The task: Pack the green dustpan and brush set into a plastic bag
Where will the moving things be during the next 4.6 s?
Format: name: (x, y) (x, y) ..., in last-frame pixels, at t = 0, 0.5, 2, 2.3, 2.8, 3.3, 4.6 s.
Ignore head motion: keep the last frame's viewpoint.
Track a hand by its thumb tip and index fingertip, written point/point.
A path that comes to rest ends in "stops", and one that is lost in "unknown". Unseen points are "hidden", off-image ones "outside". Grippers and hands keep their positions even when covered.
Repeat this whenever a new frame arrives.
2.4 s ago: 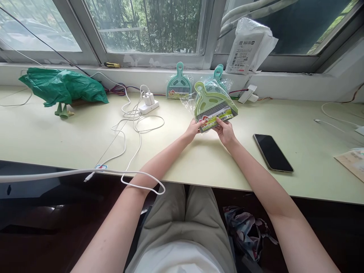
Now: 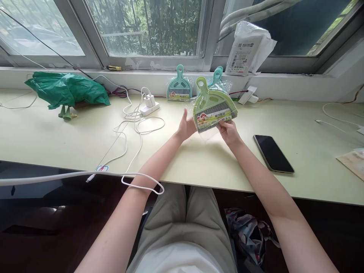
green dustpan and brush set in clear bag: (213, 107) (200, 117) (214, 108) (213, 108) (210, 109) (197, 111) (201, 114)
left hand: (188, 107)/(205, 110) (183, 105)/(201, 109) (204, 121)/(204, 113) (204, 125)/(204, 112) (204, 124)/(202, 115) (190, 121)/(190, 113) (191, 123)/(196, 120)
right hand: (218, 119)/(219, 114) (209, 126)/(208, 121) (219, 119)/(220, 116) (219, 119)/(221, 116) (219, 120)/(218, 119) (216, 130)/(211, 123) (219, 120)/(214, 120)

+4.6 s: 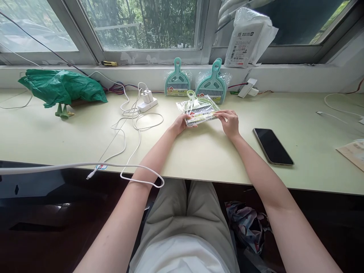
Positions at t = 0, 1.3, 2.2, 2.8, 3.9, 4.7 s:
green dustpan and brush set in clear bag: (200, 108) (204, 111) (205, 112) (207, 107) (210, 100) (208, 103)
left hand: (190, 118)/(194, 115) (195, 123)/(197, 114) (195, 123)/(198, 113) (193, 105)/(185, 94) (195, 107)/(198, 108) (195, 112)/(194, 113)
right hand: (218, 114)/(213, 115) (219, 115)/(219, 114) (218, 119)/(217, 117) (220, 118)/(220, 114) (219, 114)/(220, 112) (220, 110)/(220, 111)

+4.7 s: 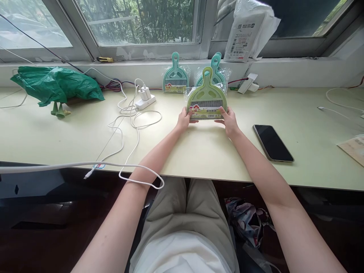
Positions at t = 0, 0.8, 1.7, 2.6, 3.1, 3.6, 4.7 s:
green dustpan and brush set in clear bag: (207, 99) (207, 101) (203, 103) (177, 93) (173, 82) stops
left hand: (193, 109)/(193, 110) (199, 112)/(195, 108) (188, 112)/(187, 113) (159, 107)/(155, 99) (161, 110)/(160, 105) (162, 109)/(165, 110) (164, 109)/(167, 110)
right hand: (219, 106)/(219, 107) (216, 112)/(220, 110) (214, 116)/(217, 111) (192, 104)/(191, 98) (187, 96)/(187, 91) (186, 92)/(186, 88) (181, 95)/(184, 88)

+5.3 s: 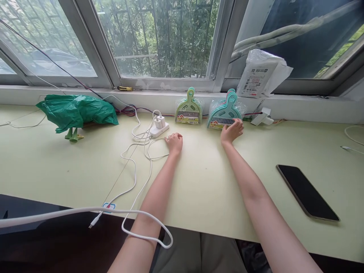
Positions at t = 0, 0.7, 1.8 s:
teal dustpan and brush set in clear bag: (225, 114) (224, 115) (218, 133)
right hand: (228, 126)/(233, 119) (232, 131)/(237, 129) (229, 147)/(229, 144)

